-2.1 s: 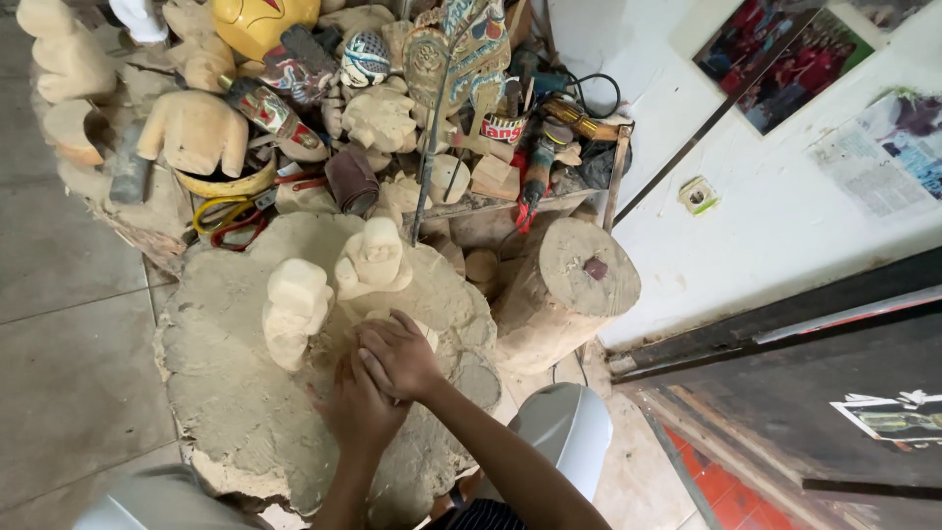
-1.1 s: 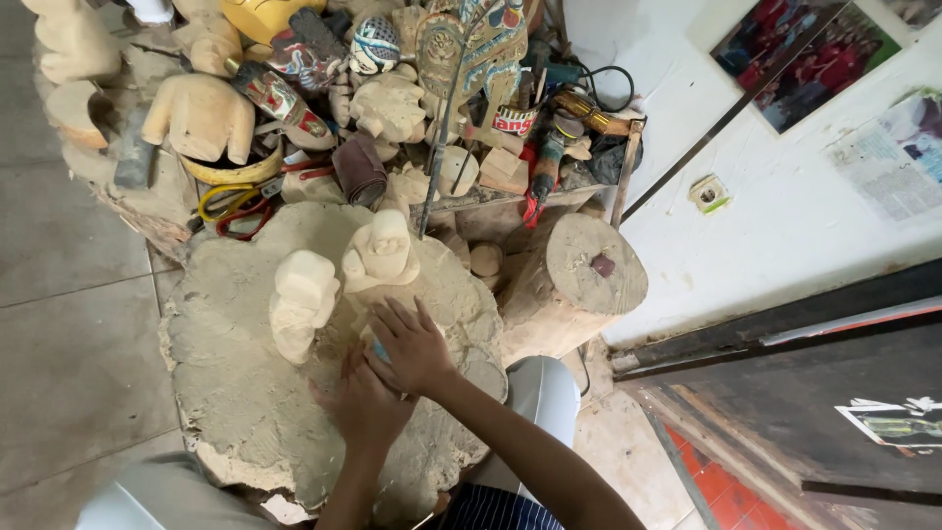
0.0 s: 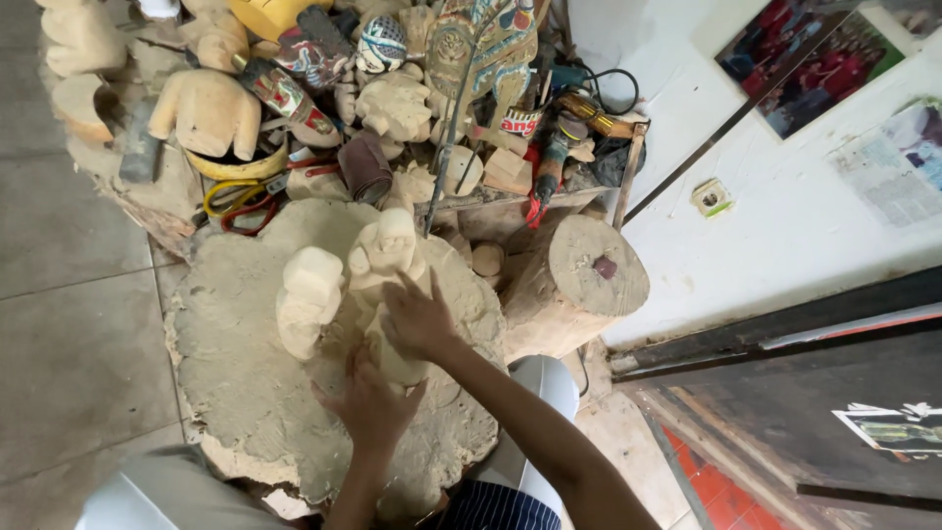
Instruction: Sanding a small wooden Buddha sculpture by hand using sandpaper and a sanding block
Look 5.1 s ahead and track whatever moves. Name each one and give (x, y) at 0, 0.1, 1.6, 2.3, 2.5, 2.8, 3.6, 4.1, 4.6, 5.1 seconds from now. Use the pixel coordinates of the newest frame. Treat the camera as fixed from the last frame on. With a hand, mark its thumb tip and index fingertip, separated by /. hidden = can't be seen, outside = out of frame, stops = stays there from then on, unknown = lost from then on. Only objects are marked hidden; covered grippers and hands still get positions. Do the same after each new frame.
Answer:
pale wooden Buddha sculpture: (397, 350) (392, 347) (398, 350) (394, 347) (401, 344) (404, 346) (410, 345) stops
left hand: (425, 377)/(368, 342) (428, 377)/(366, 342) (422, 378)/(365, 352) (426, 377)/(366, 347) (423, 382)/(368, 346) (425, 386)/(367, 350) (426, 386)/(374, 351) (417, 383)/(374, 334) (421, 380)/(390, 306) (428, 376)/(391, 308)
right hand: (379, 314)/(382, 290) (369, 341)/(362, 315) (370, 329)/(371, 315) (408, 339)/(397, 306) (439, 303)/(426, 289) (449, 306)/(426, 304) (455, 311)/(434, 312) (456, 317)/(441, 319) (464, 339)/(455, 331) (453, 301)/(433, 283)

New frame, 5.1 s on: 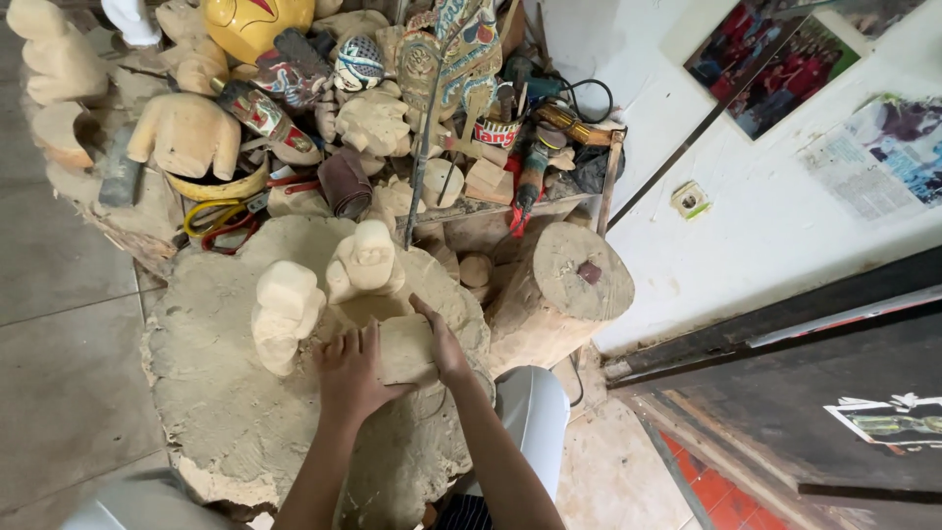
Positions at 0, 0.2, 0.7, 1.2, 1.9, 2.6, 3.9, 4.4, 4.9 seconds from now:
pale wooden Buddha sculpture: (395, 350) (395, 351) (396, 352) (398, 355) (395, 366) (381, 348) (374, 344) (366, 348) (368, 349)
left hand: (411, 387)/(371, 320) (411, 387)/(370, 319) (422, 394)/(369, 325) (418, 396)/(371, 325) (381, 390)/(369, 342) (415, 396)/(335, 338) (401, 375)/(347, 339) (402, 386)/(343, 339) (399, 386)/(351, 344)
right hand: (432, 311)/(413, 294) (432, 316)/(422, 304) (439, 317)/(420, 303) (437, 346)/(434, 326) (437, 360)/(432, 346) (453, 325)/(441, 299) (399, 305)/(394, 291) (379, 327)/(378, 300) (382, 327)/(379, 299)

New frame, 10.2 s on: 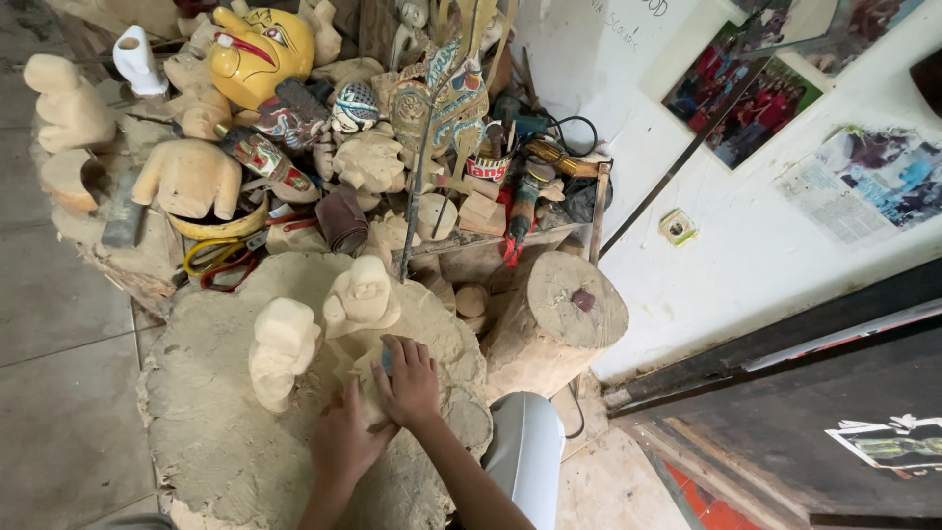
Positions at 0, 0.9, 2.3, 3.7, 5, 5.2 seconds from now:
small blue sandpaper piece: (387, 359) (366, 358) (380, 362) (368, 394) hidden hidden
left hand: (399, 423)/(351, 375) (401, 409)/(350, 375) (401, 423)/(353, 385) (373, 410)/(348, 377) (401, 427)/(349, 379) (408, 420)/(349, 379)
right hand: (373, 364)/(384, 339) (345, 354)/(365, 342) (365, 363)/(380, 346) (365, 409)/(368, 376) (369, 379)/(367, 348) (370, 358)/(372, 335)

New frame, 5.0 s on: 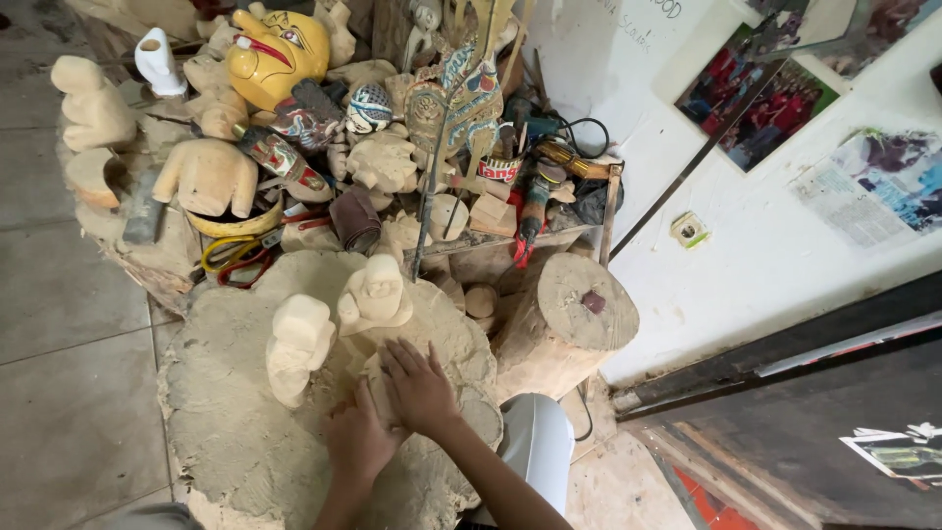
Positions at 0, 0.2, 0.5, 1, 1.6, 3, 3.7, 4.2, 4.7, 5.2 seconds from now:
left hand: (413, 426)/(362, 377) (419, 418)/(362, 377) (416, 424)/(363, 378) (414, 425)/(365, 378) (412, 427)/(367, 377) (414, 425)/(359, 378) (393, 413)/(363, 375) (417, 420)/(363, 380) stops
right hand: (382, 378)/(380, 347) (383, 356)/(385, 333) (386, 358)/(388, 332) (386, 360)/(388, 333) (388, 362)/(392, 333) (380, 361)/(382, 333) (371, 393)/(368, 364) (381, 367)/(370, 346) (389, 377)/(374, 359) (381, 379)/(373, 357)

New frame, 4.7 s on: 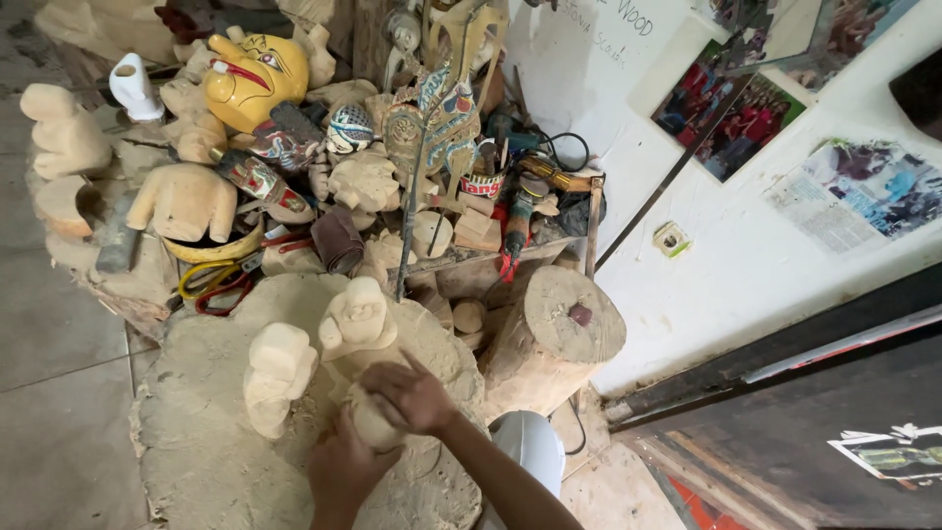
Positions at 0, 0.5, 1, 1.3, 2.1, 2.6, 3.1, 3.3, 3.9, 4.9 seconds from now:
left hand: (405, 444)/(349, 407) (400, 447)/(340, 406) (404, 445)/(344, 406) (398, 447)/(336, 404) (401, 449)/(339, 403) (398, 452)/(336, 401) (388, 450)/(329, 393) (395, 448)/(342, 399) (386, 443)/(347, 403) (390, 453)/(345, 405)
right hand: (371, 403)/(355, 384) (363, 405)/(355, 382) (381, 392)/(372, 371) (376, 402)/(364, 382) (387, 392)/(377, 389) (391, 421)/(375, 401) (384, 438)/(373, 418) (401, 419)/(399, 388) (400, 417)/(399, 383) (391, 405)/(389, 366)

